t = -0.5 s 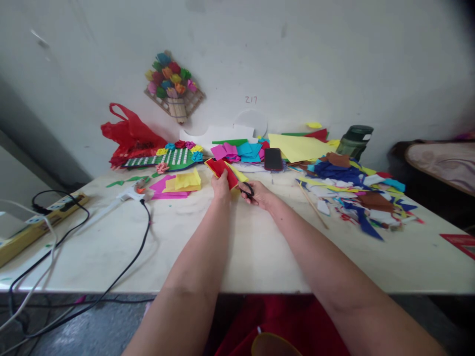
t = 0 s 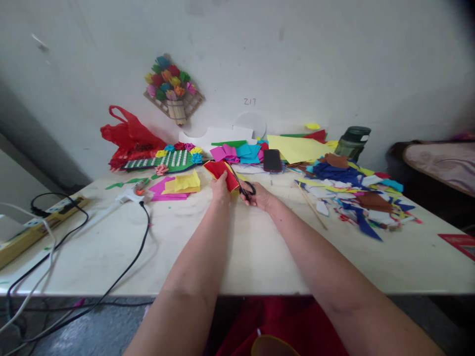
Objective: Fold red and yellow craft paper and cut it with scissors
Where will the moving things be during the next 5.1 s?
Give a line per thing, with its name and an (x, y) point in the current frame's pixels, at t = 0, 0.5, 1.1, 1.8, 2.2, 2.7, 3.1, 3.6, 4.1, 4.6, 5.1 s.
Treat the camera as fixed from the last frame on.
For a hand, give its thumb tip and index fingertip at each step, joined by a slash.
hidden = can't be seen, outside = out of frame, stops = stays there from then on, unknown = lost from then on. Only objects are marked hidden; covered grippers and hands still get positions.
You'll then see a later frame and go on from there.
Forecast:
black-handled scissors: (241, 186) (242, 186) (242, 187) (242, 186) (242, 185) (243, 185) (242, 183) (272, 186) (256, 171) stops
red and yellow craft paper stack: (224, 175) (225, 175) (226, 175) (225, 175) (227, 175) (228, 175) (227, 175) (226, 177) (236, 175) (239, 175) (241, 177)
left hand: (227, 171)/(225, 171) (229, 169)/(227, 169) (229, 170)/(227, 169) (228, 170)/(225, 169) (229, 170)/(227, 170) (231, 170)/(228, 169) (229, 169)/(228, 168) (225, 171)/(222, 169) (240, 172)/(238, 170) (245, 173)/(243, 169) (247, 173)/(245, 169)
right hand: (239, 181)/(240, 191) (237, 182)/(242, 192) (236, 182)/(242, 191) (236, 183)/(241, 191) (238, 182)/(243, 192) (240, 181)/(244, 192) (241, 182)/(243, 191) (275, 191)/(268, 195) (247, 177)/(251, 172) stops

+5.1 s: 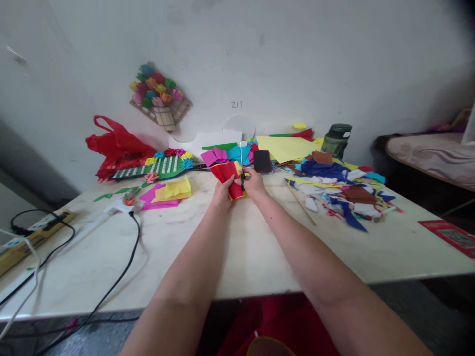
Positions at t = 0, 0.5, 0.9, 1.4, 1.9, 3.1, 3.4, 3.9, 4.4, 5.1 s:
black-handled scissors: (242, 171) (241, 172) (241, 172) (242, 172) (243, 172) (238, 177) (238, 177) (237, 177) (239, 182) (250, 190)
red and yellow craft paper stack: (230, 180) (229, 182) (228, 182) (227, 184) (228, 187) (229, 196) (229, 194) (227, 190) (224, 188) (223, 187)
left hand: (235, 176)/(234, 172) (230, 175)/(231, 173) (225, 172)/(227, 173) (223, 174)/(224, 172) (215, 175)/(216, 177) (227, 179)/(227, 179) (226, 177)/(224, 179) (223, 174)/(222, 175) (217, 172)/(217, 174) (214, 172)/(214, 173)
right hand: (233, 179)/(239, 172) (234, 180)/(238, 173) (234, 180)/(238, 173) (234, 181)/(238, 174) (236, 182)/(240, 175) (231, 186)/(235, 179) (231, 186)/(235, 179) (229, 188)/(233, 180) (236, 184)/(235, 186) (251, 189)/(248, 197)

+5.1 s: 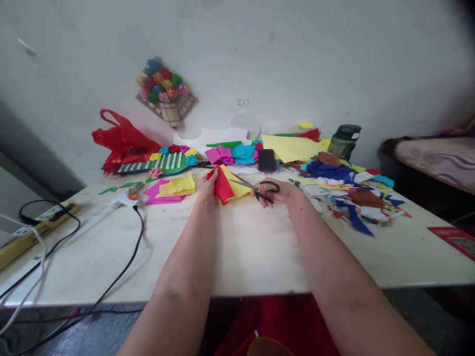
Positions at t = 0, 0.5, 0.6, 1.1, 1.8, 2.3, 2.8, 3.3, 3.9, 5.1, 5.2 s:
black-handled scissors: (255, 189) (252, 190) (252, 189) (252, 190) (249, 189) (243, 188) stops
right hand: (256, 188)/(252, 196) (252, 191)/(251, 199) (252, 190)/(251, 198) (253, 191)/(251, 198) (248, 190)/(248, 196) (238, 188)/(241, 194) (234, 184)/(239, 192) stops

